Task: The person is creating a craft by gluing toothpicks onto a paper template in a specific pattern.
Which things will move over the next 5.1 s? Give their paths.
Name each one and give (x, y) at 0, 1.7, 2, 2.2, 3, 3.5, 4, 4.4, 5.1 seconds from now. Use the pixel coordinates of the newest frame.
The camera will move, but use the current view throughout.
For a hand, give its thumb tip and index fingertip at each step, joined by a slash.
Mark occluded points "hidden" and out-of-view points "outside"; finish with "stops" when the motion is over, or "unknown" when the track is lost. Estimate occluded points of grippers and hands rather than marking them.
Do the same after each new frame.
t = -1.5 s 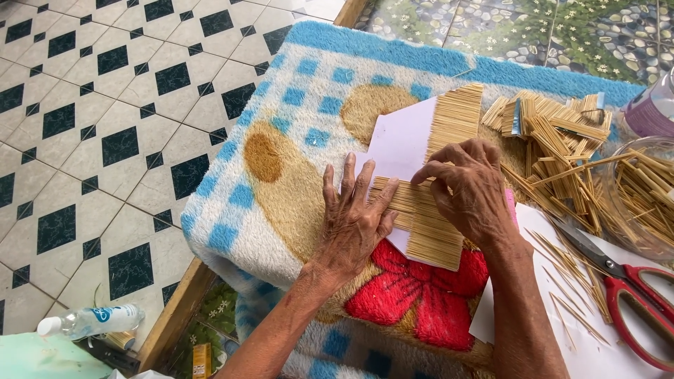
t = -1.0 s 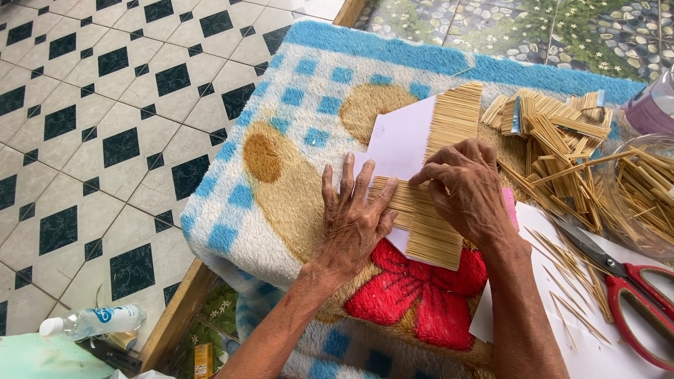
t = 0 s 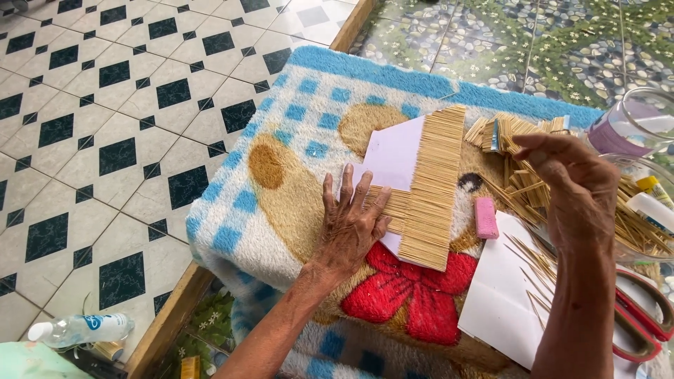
thin wooden toothpick: hidden hidden hidden hidden hidden hidden (484, 211) (394, 180) (381, 185)
left hand: (388, 215)/(387, 191) (406, 244)/(408, 221) (379, 218)/(383, 199) (384, 211)/(387, 187) (385, 208)/(388, 183) (386, 208)/(389, 183) (384, 213)/(386, 189) stops

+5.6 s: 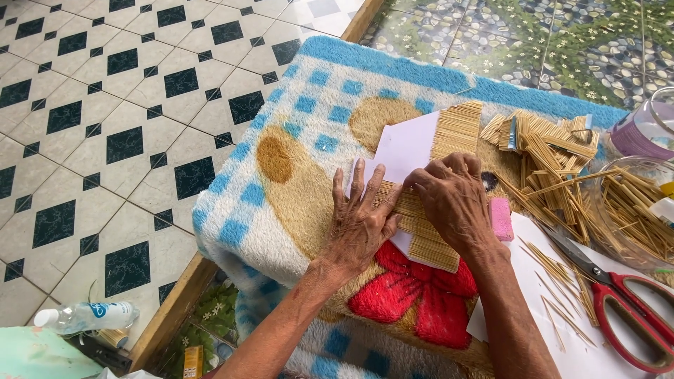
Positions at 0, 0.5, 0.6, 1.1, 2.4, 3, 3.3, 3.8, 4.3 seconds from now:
right hand: (415, 185)/(416, 188) (437, 184)/(423, 170) (440, 187)/(425, 169) (438, 203)/(419, 164) (411, 227)/(417, 183) (411, 227)/(421, 183) (410, 228)/(420, 183) (448, 213)/(451, 171) (447, 212)/(457, 166)

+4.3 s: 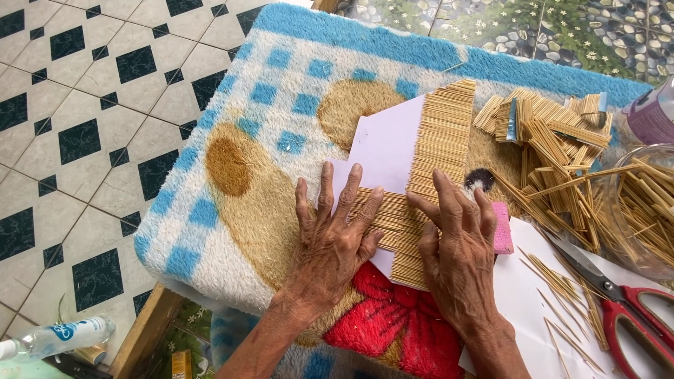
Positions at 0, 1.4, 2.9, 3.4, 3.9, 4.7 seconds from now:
thin wooden toothpick: hidden hidden hidden (547, 282) (383, 186) (377, 189)
right hand: (432, 223)/(440, 171) (426, 222)/(429, 168) (565, 315)/(566, 312) (558, 301)/(561, 302) (402, 191)/(400, 192) (396, 191)/(402, 187)

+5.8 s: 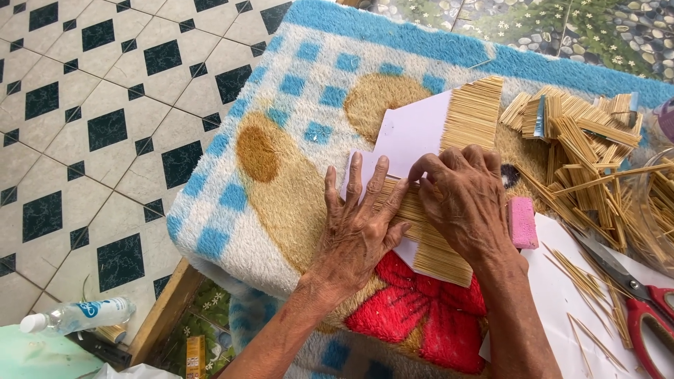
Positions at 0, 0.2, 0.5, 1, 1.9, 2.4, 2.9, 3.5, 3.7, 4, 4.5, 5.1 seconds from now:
right hand: (425, 185)/(420, 182) (429, 183)/(423, 182) (431, 180)/(409, 171) (425, 182)/(396, 172) (445, 187)/(427, 184) (442, 188)/(424, 185) (452, 188)/(435, 189) stops

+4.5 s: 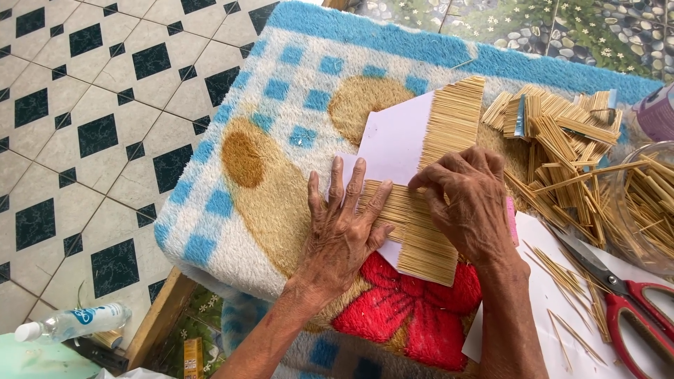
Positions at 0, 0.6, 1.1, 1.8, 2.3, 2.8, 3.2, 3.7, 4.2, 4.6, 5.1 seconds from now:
right hand: (431, 187)/(418, 189) (432, 185)/(417, 186) (430, 188)/(414, 186) (430, 188)/(407, 189) (428, 187)/(406, 190) (425, 187)/(401, 183) (418, 186)/(402, 189) (433, 183)/(413, 186) (430, 187)/(409, 185) (573, 167)/(579, 146) (581, 263)/(581, 258)

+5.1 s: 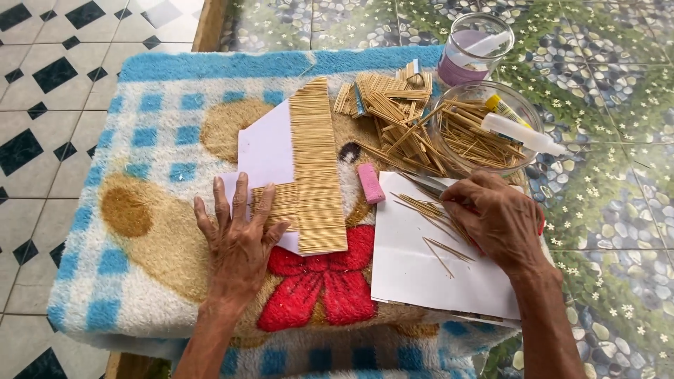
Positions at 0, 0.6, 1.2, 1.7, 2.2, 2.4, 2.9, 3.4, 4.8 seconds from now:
thin wooden toothpick: hidden (425, 196) (281, 175) (293, 180) (314, 179) (317, 182) (282, 185) (272, 184) (279, 185)
left hand: (287, 223)/(272, 190) (290, 226)/(273, 192) (295, 222)/(270, 185) (293, 243)/(286, 200) (296, 241)/(292, 203) (294, 234)/(292, 204) (293, 229)/(280, 191) (289, 226)/(272, 185) (293, 224)/(274, 186)
right hand: (448, 205)/(447, 201) (440, 207)/(438, 204) (302, 172)/(299, 171) (317, 185)/(308, 180) (336, 186)/(327, 180) (340, 186)/(329, 181) (301, 185)/(296, 182) (290, 184)/(288, 181) (297, 184)/(296, 179)

